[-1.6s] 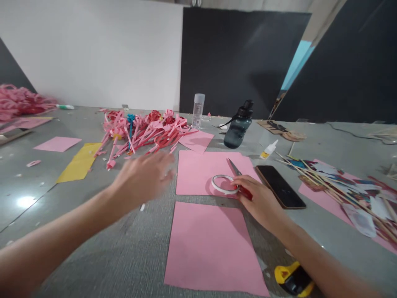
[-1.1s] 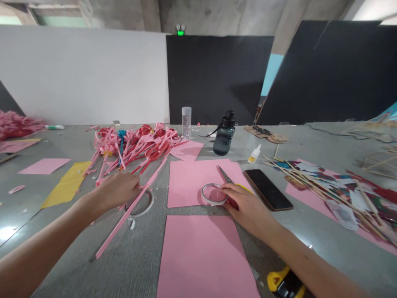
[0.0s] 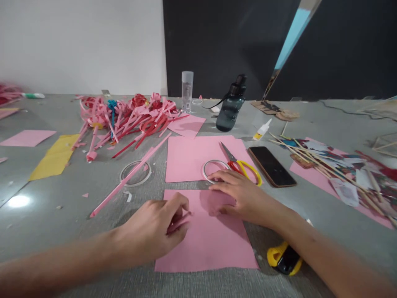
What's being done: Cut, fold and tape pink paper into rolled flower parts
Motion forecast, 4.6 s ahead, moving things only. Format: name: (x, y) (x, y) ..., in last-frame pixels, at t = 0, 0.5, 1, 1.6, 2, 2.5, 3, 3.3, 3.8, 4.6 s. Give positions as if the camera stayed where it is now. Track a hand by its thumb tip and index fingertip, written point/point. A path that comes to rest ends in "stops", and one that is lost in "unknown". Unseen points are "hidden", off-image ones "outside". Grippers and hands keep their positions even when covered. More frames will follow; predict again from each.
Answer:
pink paper sheet: (206, 233) (199, 230) (197, 226) (197, 198) (200, 188) (204, 195) (204, 196) (203, 195) (205, 195) (205, 205)
short rolled pink paper: (180, 221) (177, 197) (173, 206) (169, 195) (176, 195) (176, 194) (177, 196) (173, 196) (171, 196) (170, 194)
left hand: (182, 224)/(186, 217) (181, 199)/(184, 191) (183, 194)/(176, 192) (170, 180)/(169, 178) (178, 185)/(174, 179) (176, 181)/(171, 175) (177, 188)/(174, 180) (176, 187)/(176, 180) (179, 187)/(173, 177) (179, 187)/(173, 172)
right hand: (214, 212)/(208, 191) (213, 210)/(211, 196) (211, 208)/(212, 200) (222, 178)/(225, 174) (227, 171)/(231, 167) (227, 173)/(231, 169) (226, 172)/(229, 167) (227, 172)/(230, 167) (227, 174)/(231, 166) (232, 174)/(224, 165)

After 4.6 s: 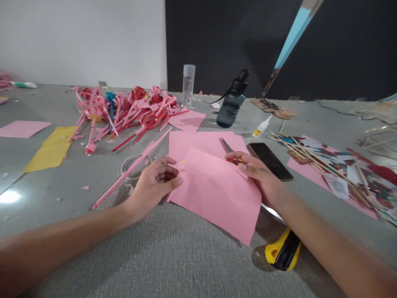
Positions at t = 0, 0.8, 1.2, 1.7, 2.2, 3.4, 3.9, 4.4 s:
pink paper sheet: (216, 192) (224, 229) (219, 229) (218, 222) (217, 213) (183, 163) (168, 161) (167, 158)
red and yellow scissors: (230, 151) (230, 151) (230, 151) (235, 162) (235, 161) hidden (236, 214) (222, 217)
short rolled pink paper: (174, 185) (187, 193) (187, 191) (186, 186) (185, 181) hidden hidden hidden
yellow and black utility knife: (285, 250) (285, 250) (285, 250) (285, 250) (289, 237) (299, 236) stops
left hand: (183, 178)/(176, 164) (192, 197)/(192, 190) (192, 194)/(191, 187) (189, 191)/(188, 184) (188, 187)/(185, 181) (176, 190)/(183, 191) (176, 189)/(178, 187) (165, 186)/(176, 183)
right hand: (236, 165)/(227, 157) (230, 188)/(214, 173) (226, 186)/(216, 176) (233, 162)/(230, 163) (239, 171)/(244, 169) unknown

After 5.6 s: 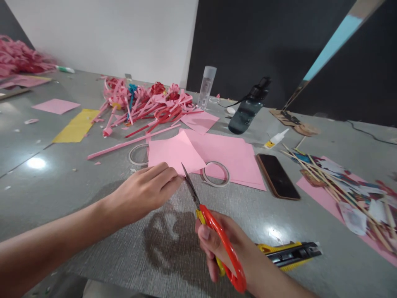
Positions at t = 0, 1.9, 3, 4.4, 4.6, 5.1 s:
pink paper sheet: (176, 153) (170, 150) (165, 156) (191, 148) (196, 155) (198, 158)
red and yellow scissors: (205, 217) (203, 215) (203, 213) (220, 195) (224, 196) (225, 196)
left hand: (174, 183)/(180, 180) (177, 196)/(183, 195) (178, 198)/(186, 196) (175, 161)/(179, 160) (179, 148)/(182, 147) (188, 115)/(190, 112)
right hand: (197, 229)/(202, 240) (193, 235)/(197, 231) (196, 238)/(195, 223) (221, 196)/(210, 199) (225, 195)/(215, 196) (234, 197)/(221, 200)

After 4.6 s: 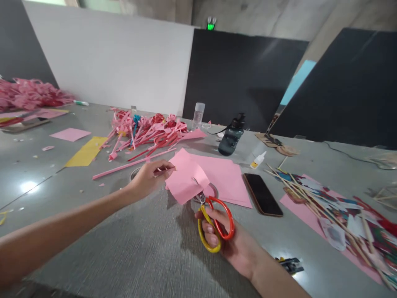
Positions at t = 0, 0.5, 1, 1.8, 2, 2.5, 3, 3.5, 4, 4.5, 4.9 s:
left hand: (173, 170)/(175, 168) (182, 141)/(184, 138) (174, 174)/(183, 168) (179, 201)/(191, 175) (177, 192)/(191, 188) (178, 191)/(189, 189) (176, 189)/(189, 187) (177, 191)/(187, 188) (177, 193)/(186, 190) (181, 198)/(187, 196) (182, 197)/(187, 196)
right hand: (208, 209)/(202, 211) (214, 210)/(207, 215) (211, 208)/(203, 215) (211, 204)/(205, 210) (211, 205)/(204, 209) (207, 208)/(202, 218) (204, 211)/(200, 219) (205, 213)/(209, 224) (201, 220)/(211, 224) (200, 227)/(207, 226) (198, 218)/(202, 223)

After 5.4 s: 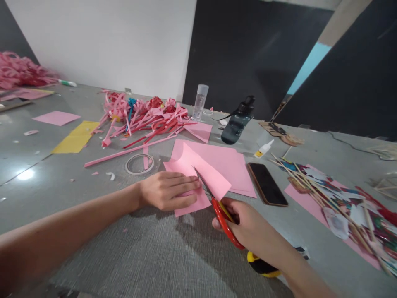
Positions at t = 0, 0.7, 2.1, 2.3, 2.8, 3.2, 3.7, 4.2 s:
pink paper sheet: (191, 174) (188, 177) (194, 181) (194, 182) (192, 190) (191, 193) (193, 197) (195, 219)
red and yellow scissors: (217, 206) (217, 207) (216, 205) (217, 203) (214, 206) (217, 206) (217, 203) (222, 197)
left hand: (189, 197)/(192, 196) (190, 200)/(195, 199) (195, 215)/(199, 211) (198, 220)/(201, 215) (199, 223)/(201, 218) (199, 228)/(200, 224) (202, 241)/(204, 235) (193, 215)/(204, 213)
right hand: (209, 221)/(219, 222) (209, 224)/(217, 222) (208, 221)/(218, 224) (209, 217)/(215, 220) (210, 211)/(214, 220) (210, 221)/(207, 212) (211, 210)/(212, 216) (215, 203)/(216, 207)

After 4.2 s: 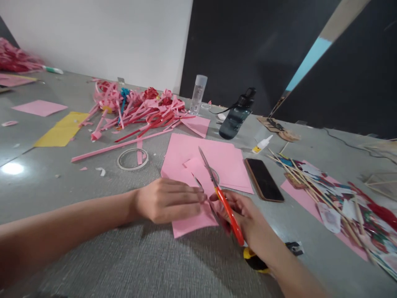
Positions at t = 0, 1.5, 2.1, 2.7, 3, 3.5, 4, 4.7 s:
pink paper sheet: (191, 217) (183, 171) (194, 190) (214, 191) (185, 224) (188, 217) stops
red and yellow scissors: (220, 194) (228, 162) (234, 165) stops
yellow and black utility knife: (270, 256) (270, 256) (270, 256) (266, 263) (284, 265) stops
left hand: (189, 213)/(201, 211) (180, 158)/(169, 170) (192, 187)/(179, 193) (170, 153)/(189, 172) (193, 171)/(193, 176) (193, 172)/(195, 175) (191, 171)/(183, 182) (191, 172)/(186, 183)
right hand: (212, 200)/(213, 203) (229, 164)/(227, 160) (208, 183)/(202, 173) (226, 163)/(225, 163) (198, 178)/(198, 178) (205, 175)/(204, 176) (202, 177)/(202, 179) (201, 176)/(200, 175)

